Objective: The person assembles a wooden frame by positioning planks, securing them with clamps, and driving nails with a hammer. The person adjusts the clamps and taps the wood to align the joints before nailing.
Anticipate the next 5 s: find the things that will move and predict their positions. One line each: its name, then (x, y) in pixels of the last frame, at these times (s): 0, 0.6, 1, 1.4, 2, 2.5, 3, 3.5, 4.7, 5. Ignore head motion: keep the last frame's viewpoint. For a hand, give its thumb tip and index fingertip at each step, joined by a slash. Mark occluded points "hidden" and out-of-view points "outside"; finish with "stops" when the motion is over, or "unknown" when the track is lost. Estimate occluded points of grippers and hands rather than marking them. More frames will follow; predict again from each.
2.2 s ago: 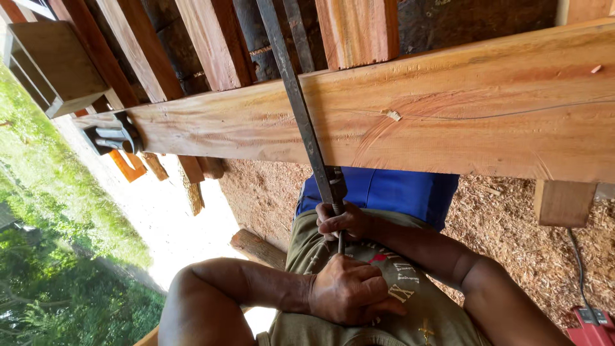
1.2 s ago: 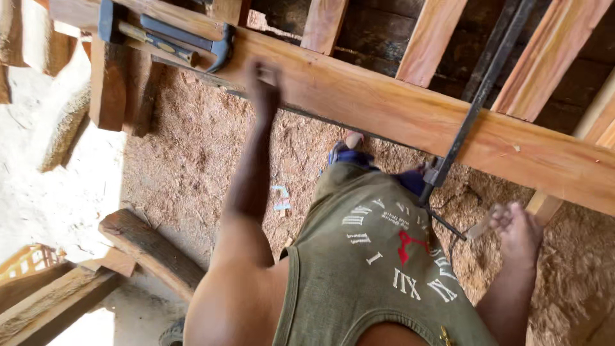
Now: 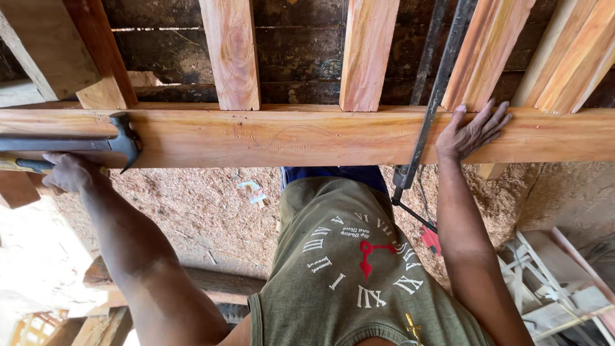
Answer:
long metal bar clamp: (434, 104) (434, 104) (434, 104) (434, 104) (434, 104) (434, 104) (434, 104) (433, 127) (406, 153) (401, 145)
left hand: (37, 149)/(56, 174) (44, 147)/(54, 171) (49, 147)/(63, 166) (45, 144)/(63, 166) (39, 143)/(56, 160) (30, 140)/(44, 154) (49, 145)/(59, 163) (47, 151)/(60, 171) (253, 153)/(245, 135) (356, 193)/(345, 176)
right hand: (463, 105)/(496, 98) (478, 103)/(509, 97) (472, 99)/(503, 95) (466, 100)/(496, 96) (461, 100)/(491, 97) (467, 94)/(497, 89) (465, 207)/(478, 202) (451, 235)/(448, 229) (394, 188)/(398, 182) (394, 188)/(394, 176)

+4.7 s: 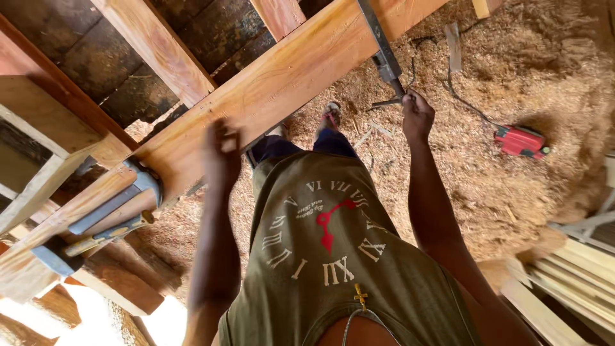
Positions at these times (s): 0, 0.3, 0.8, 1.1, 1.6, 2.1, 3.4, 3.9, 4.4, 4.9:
long metal bar clamp: (381, 43) (377, 42) (373, 35) (372, 27) (366, 8) outside (386, 33) (360, 10) (366, 16) (379, 37)
yellow-handled club hammer: (88, 243) (88, 243) (88, 243) (88, 243) (88, 243) (88, 243) (88, 243) (88, 243) (78, 238) (144, 258)
left hand: (241, 132)/(225, 121) (365, 117)/(349, 113) (397, 107)/(383, 108) (402, 105)/(384, 118) (402, 104)/(395, 119) (400, 112)/(391, 122) (369, 104)/(362, 119) (279, 113)/(276, 107) (115, 201)/(121, 202) (188, 233)/(187, 231)
right hand: (405, 92)/(407, 85) (402, 89)/(398, 81) (407, 86)/(395, 92) (413, 69)/(403, 92) (418, 63)/(411, 79) (410, 68)/(404, 75) (395, 75)/(388, 80) (399, 61)/(391, 69) (410, 59)/(394, 82) (460, 39)/(460, 38)

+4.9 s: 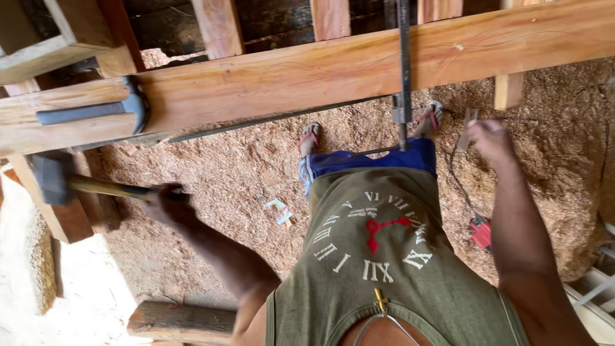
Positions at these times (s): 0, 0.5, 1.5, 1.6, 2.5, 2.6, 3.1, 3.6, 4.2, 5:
yellow-handled club hammer: (96, 185) (346, 221) (480, 216) (504, 288) (493, 241) (530, 313) (445, 109) (514, 311) (441, 162) (438, 168)
left hand: (152, 182)/(152, 180) (335, 204)/(343, 214) (475, 216)/(475, 214) (496, 281)/(488, 272) (502, 239)/(493, 233) (532, 298)/(524, 291) (449, 109)/(456, 105) (516, 294)/(519, 294) (454, 155)/(455, 156) (450, 163)/(454, 166)
right hand: (473, 126)/(473, 127) outside outside (493, 10)/outside outside outside outside outside outside (487, 8)/outside

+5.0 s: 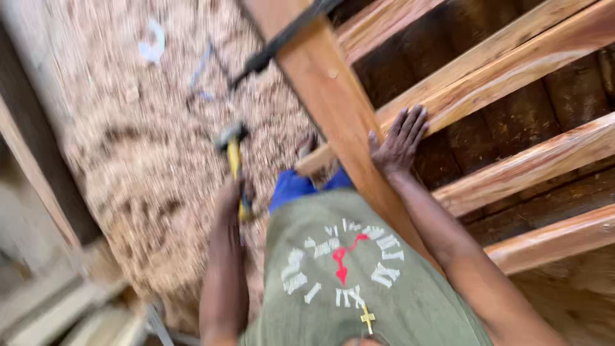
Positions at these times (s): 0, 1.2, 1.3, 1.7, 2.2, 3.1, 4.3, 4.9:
yellow-handled club hammer: (234, 159) outside outside outside outside outside outside outside
left hand: (247, 170)/(245, 174) (237, 41)/(231, 38) (238, 25)/(233, 34) (237, 6)/(229, 15) outside/(219, 6) outside outside/(253, 7) outside
right hand: (372, 131)/(409, 108) (359, 146)/(391, 123) (360, 147)/(391, 124) (359, 152)/(390, 128) (355, 149)/(384, 126) (356, 136)/(375, 116) (323, 89)/(353, 75) (324, 96)/(360, 90)

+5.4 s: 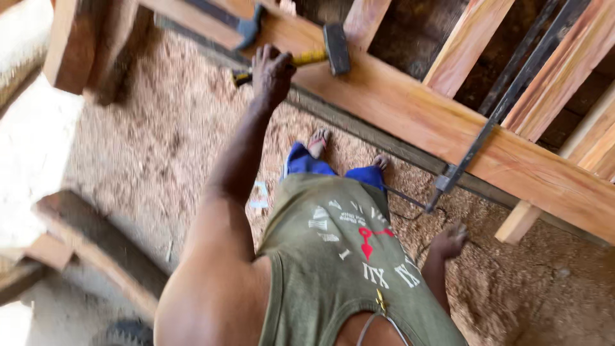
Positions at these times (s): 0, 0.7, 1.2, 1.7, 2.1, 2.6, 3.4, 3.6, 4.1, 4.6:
metal try square: hidden hidden outside outside (446, 94) (467, 82) (471, 76) (464, 85) (451, 89) (434, 84)
left hand: (295, 67)/(292, 59) (340, 2)/outside outside outside (408, 139)/(414, 131) (376, 91)/(366, 68) (373, 89)/(359, 69) (372, 90)/(359, 70) (366, 93)/(354, 71) (357, 92)/(345, 70)
right hand: (455, 220)/(478, 227) (419, 218)/(425, 222) (360, 246)/(357, 252) (395, 245)/(388, 252) (418, 140)/(405, 131) (442, 110)/(444, 100) (461, 83)/(460, 86) (458, 94)/(455, 94) (453, 98)/(452, 94) (432, 111)/(427, 110)

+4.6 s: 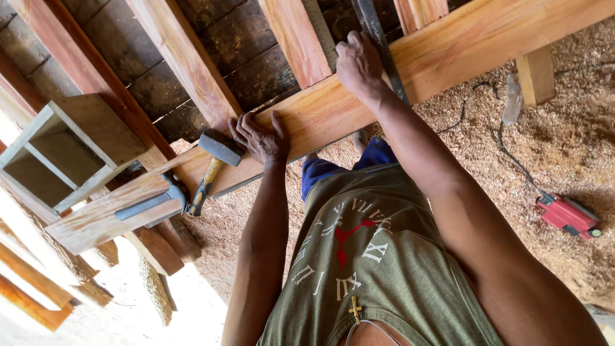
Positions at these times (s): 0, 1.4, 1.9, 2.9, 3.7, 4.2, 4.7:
metal try square: (321, 31) (305, 28) (313, 23) (317, 32) outside outside outside
left hand: (275, 113)/(249, 113) (268, 116)/(241, 117) (274, 117)/(249, 116) (276, 122)/(251, 120) (272, 121)/(248, 119) (271, 121)/(246, 120) (265, 123)/(242, 124)
right hand: (345, 50)/(342, 53) (344, 68)/(337, 66) (351, 56)/(355, 63) (362, 64)/(366, 75) outside/(392, 4) (460, 4)/(459, 6) (447, 11)/(436, 8)

